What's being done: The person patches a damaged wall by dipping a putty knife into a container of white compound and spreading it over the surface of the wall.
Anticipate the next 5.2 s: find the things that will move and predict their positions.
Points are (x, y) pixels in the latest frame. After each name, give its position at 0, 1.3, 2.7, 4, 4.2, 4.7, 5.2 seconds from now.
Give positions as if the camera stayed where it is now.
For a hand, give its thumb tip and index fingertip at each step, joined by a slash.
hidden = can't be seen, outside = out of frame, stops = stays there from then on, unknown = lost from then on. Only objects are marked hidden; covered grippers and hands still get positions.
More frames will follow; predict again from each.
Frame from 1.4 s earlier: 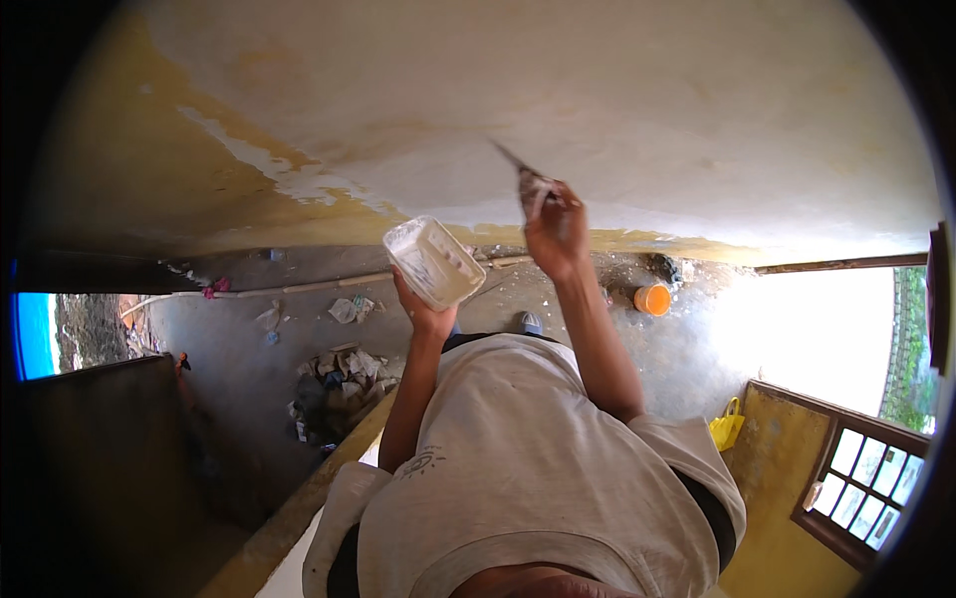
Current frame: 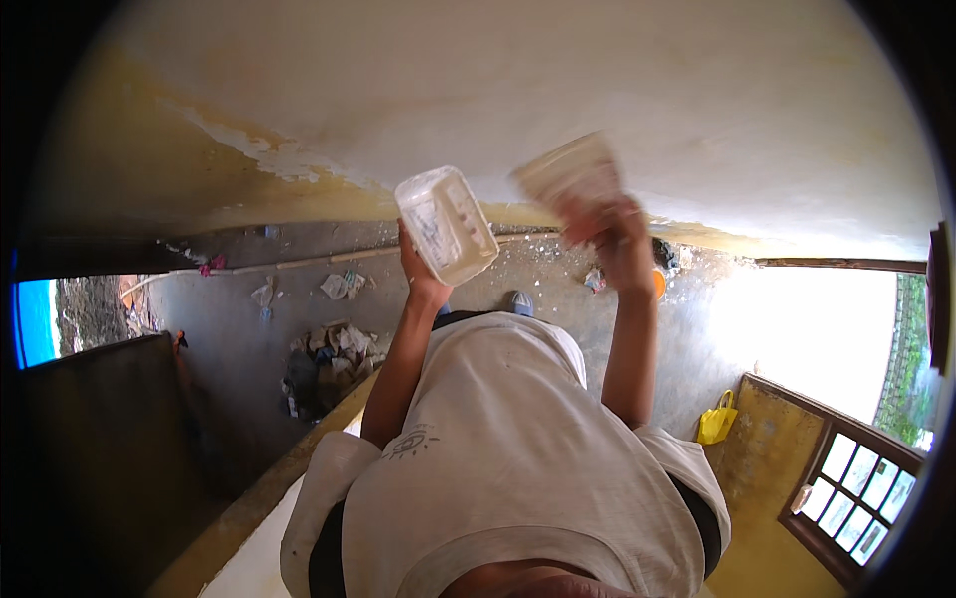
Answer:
white plastic container: (447, 226) (394, 224) (435, 226) (426, 232) (385, 260) (400, 251) (432, 245)
wide putty knife: (571, 178) (454, 95) (575, 138) (530, 170) (440, 183) (529, 121) (566, 165)
left hand: (404, 220)/(433, 199) (351, 233)/(377, 203) (392, 226)/(427, 203) (384, 233)/(411, 210) (345, 270)/(367, 244) (360, 260)/(384, 235) (393, 245)/(418, 222)
right hand: (609, 204)/(594, 200) (496, 121)/(481, 111) (597, 168)/(580, 151) (555, 180)/(541, 166) (462, 185)/(450, 179) (559, 138)/(554, 131) (588, 183)/(573, 171)

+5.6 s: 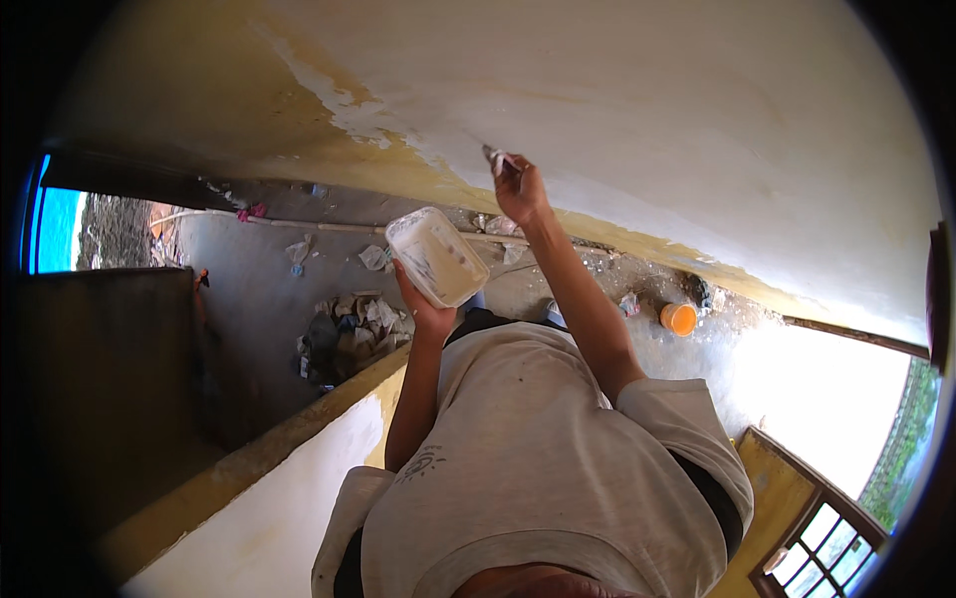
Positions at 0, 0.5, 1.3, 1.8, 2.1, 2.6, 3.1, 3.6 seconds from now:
white plastic container: (436, 257) (466, 244) (447, 244) (439, 246) (440, 247) (496, 239) (430, 249) (369, 282)
wide putty knife: (496, 157) (668, 168) (599, 146) (523, 196) (538, 155) (699, 189) (507, 196) (424, 145)
left hand: (396, 264)/(416, 239) (424, 242)/(453, 223) (407, 248)/(433, 226) (398, 248)/(421, 226) (400, 249)/(423, 228) (456, 229)/(487, 215) (388, 250)/(414, 227) (332, 296)/(348, 269)
right hand: (508, 154)/(497, 151) (680, 197)/(668, 178) (623, 159)/(616, 151) (535, 191)/(526, 193) (559, 160)/(550, 155) (707, 215)/(694, 195) (521, 193)/(512, 192) (443, 149)/(433, 144)

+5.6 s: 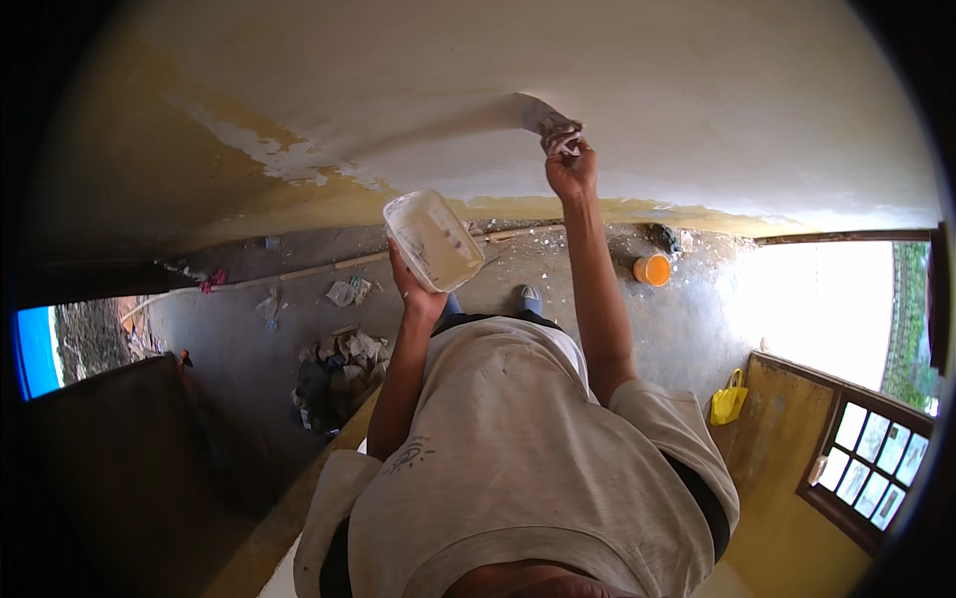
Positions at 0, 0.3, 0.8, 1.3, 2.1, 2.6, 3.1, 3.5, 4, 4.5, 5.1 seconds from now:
white plastic container: (433, 241) (464, 232) (369, 270) (351, 281) (381, 263) (351, 299) (430, 246) (397, 254) (372, 242) (350, 249) (417, 221)
wide putty knife: (544, 117) (640, 141) (424, 201) (439, 159) (483, 192) (407, 152) (659, 151) (489, 196) (421, 194) (341, 170) (668, 134)
left hand: (390, 242)/(417, 219) (418, 230)/(448, 210) (330, 288)/(347, 258) (315, 300)/(331, 268) (344, 281)/(361, 250) (330, 326)/(328, 291) (386, 255)/(411, 227) (355, 268)/(379, 238) (330, 253)/(355, 224) (312, 262)/(333, 234) (373, 226)/(400, 203)
right hand: (574, 133)/(562, 123) (653, 160)/(639, 148) (441, 193)/(428, 193) (464, 163)/(450, 157) (506, 194)/(498, 192) (434, 152)/(427, 149) (674, 176)/(659, 156) (515, 214)/(516, 186) (446, 207)/(452, 181) (363, 172)/(352, 171) (680, 163)/(664, 139)

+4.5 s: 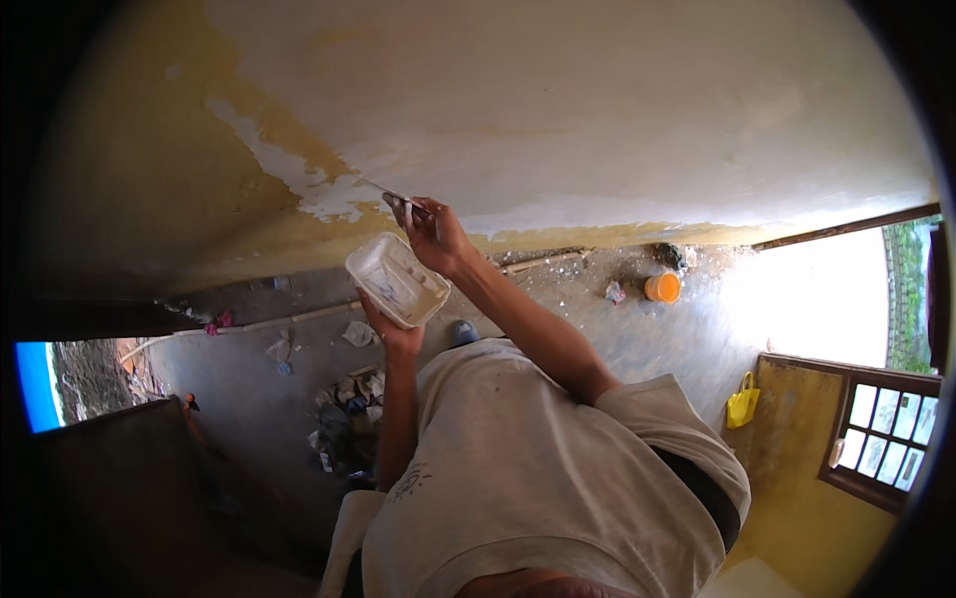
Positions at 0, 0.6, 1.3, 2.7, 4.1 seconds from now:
white plastic container: (397, 280) (469, 248) hidden (595, 236) (634, 262)
wide putty knife: (394, 196) (691, 155) (564, 102) (733, 208) (672, 254)
left hand: (358, 293)/(377, 265) (427, 253)/(450, 231) unknown
right hand: (418, 198)/(406, 197) (704, 180)/(687, 161) (608, 116)/(598, 102) (744, 222)/(735, 210) (686, 253)/(680, 248)

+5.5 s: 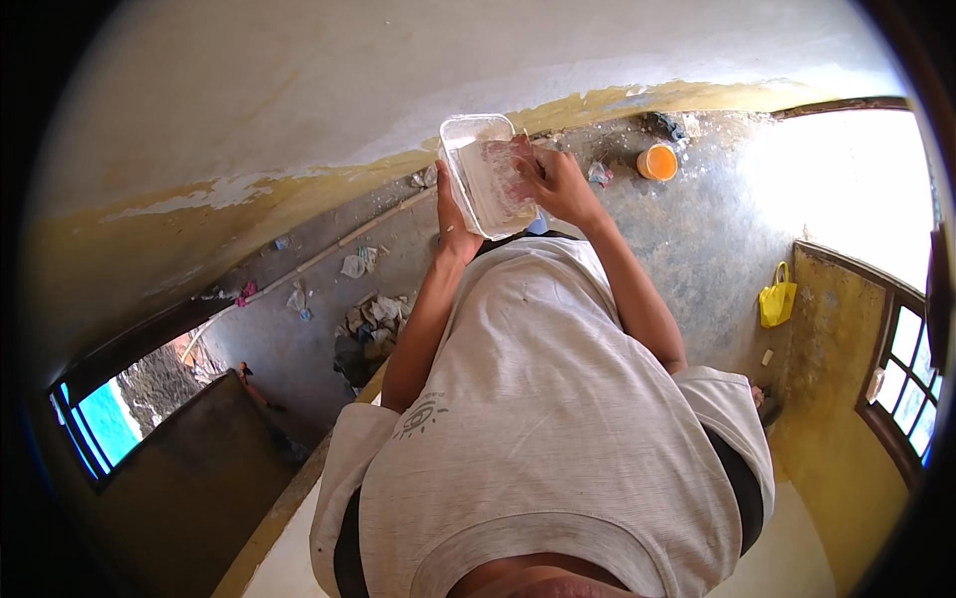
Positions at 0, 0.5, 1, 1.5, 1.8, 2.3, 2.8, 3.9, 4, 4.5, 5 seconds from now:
white plastic container: (485, 176) (429, 211) (369, 267) (354, 262) (353, 261) (356, 263) (355, 261) (358, 255) stops
wide putty knife: (505, 173) (493, 163) (430, 146) (475, 137) (428, 128) (463, 136) (503, 109) (449, 144) (416, 149) (507, 94) (423, 117)
left hand: (436, 164)/(484, 149) (394, 215)/(414, 192) (340, 276)/(355, 254) (327, 264)/(345, 245) (324, 262)/(344, 243) (329, 261)/(348, 245) (327, 261)/(346, 244) (330, 252)/(348, 236) stops
right hand: (518, 163)/(532, 170) (512, 171)/(505, 163) (438, 145)/(433, 142) (485, 139)/(479, 132) (445, 133)/(439, 129) (479, 134)/(471, 131) (517, 115)/(507, 112) (467, 145)/(461, 136) (431, 150)/(425, 143) (521, 107)/(514, 99) (440, 118)/(435, 117)

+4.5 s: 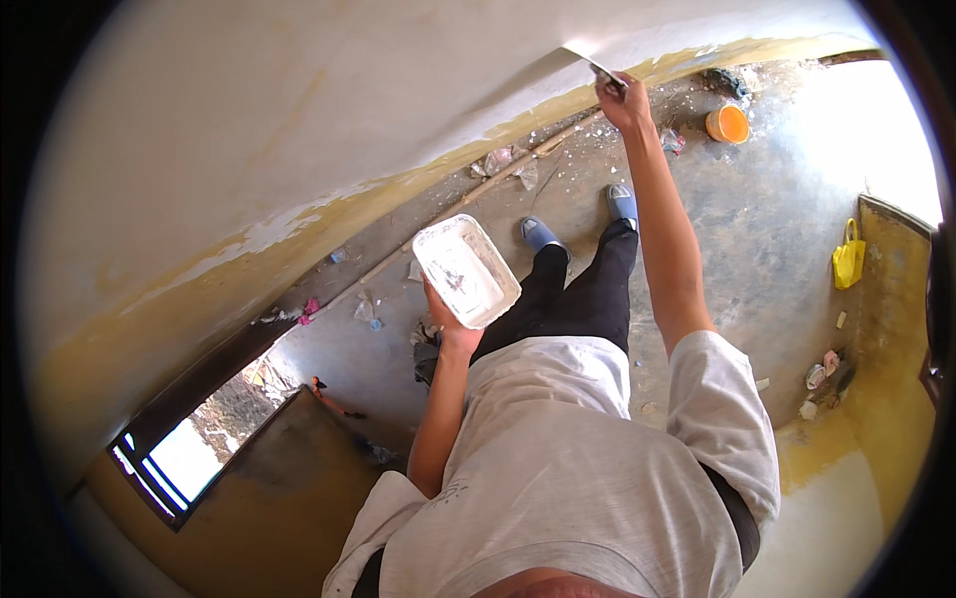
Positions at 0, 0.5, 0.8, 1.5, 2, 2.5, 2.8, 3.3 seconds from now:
wide putty knife: (593, 64) (501, 98) (609, 77) (571, 69) (548, 121) (617, 78) (507, 137) (602, 54)
right hand: (612, 77)/(602, 69) (521, 98)/(515, 96) (619, 89)/(605, 84) (589, 72)/(581, 69) (571, 117)/(561, 112) (628, 85)/(619, 83) (527, 134)/(519, 132) (623, 61)/(618, 58)

